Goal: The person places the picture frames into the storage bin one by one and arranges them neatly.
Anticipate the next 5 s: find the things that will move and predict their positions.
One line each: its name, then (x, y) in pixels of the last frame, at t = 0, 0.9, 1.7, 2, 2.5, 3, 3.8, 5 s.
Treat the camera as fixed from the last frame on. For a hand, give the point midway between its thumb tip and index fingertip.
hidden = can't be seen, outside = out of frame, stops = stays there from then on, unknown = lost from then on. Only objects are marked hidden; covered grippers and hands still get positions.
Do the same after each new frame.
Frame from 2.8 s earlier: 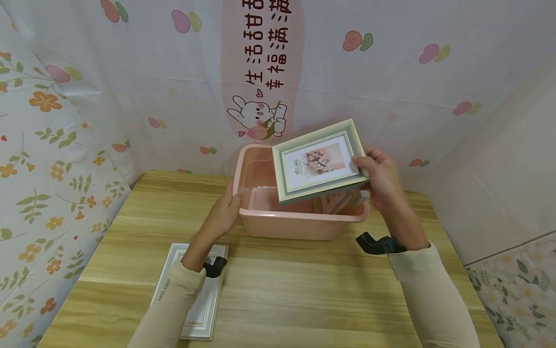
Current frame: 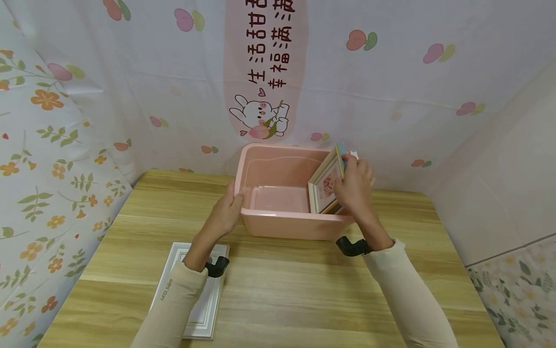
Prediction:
left hand: (242, 183) (242, 183) (242, 183) (243, 183) (244, 184) (241, 194) (227, 248) (221, 253)
right hand: (347, 166) (344, 169) (340, 174) (342, 177) stops

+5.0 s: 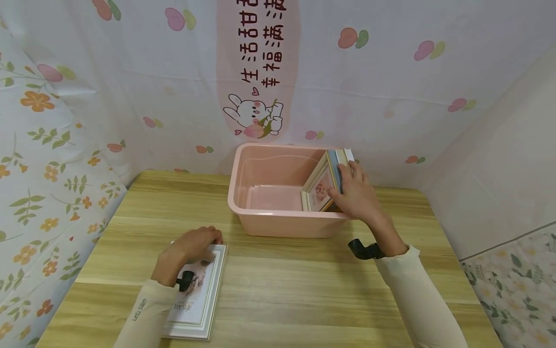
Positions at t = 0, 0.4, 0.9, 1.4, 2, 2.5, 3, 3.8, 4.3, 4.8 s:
white picture frame with gold trim: (188, 289) (190, 276) (197, 261) (224, 241) (230, 238) (235, 235) (236, 234) (216, 198) (224, 147) (275, 130)
left hand: (218, 253) (219, 239) (226, 235) (242, 237) (243, 227) (250, 227) (250, 228) (228, 189) (237, 134) (286, 118)

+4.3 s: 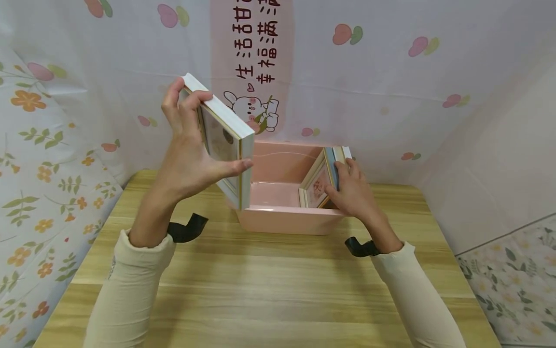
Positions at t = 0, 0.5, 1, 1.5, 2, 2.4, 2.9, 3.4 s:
white picture frame with gold trim: (218, 143) (267, 127) (290, 144) (305, 166) (313, 175) (315, 176) (319, 180) (318, 181)
left hand: (232, 131) (281, 115) (306, 132) (324, 158) (337, 172) (339, 172) (336, 184) (335, 184)

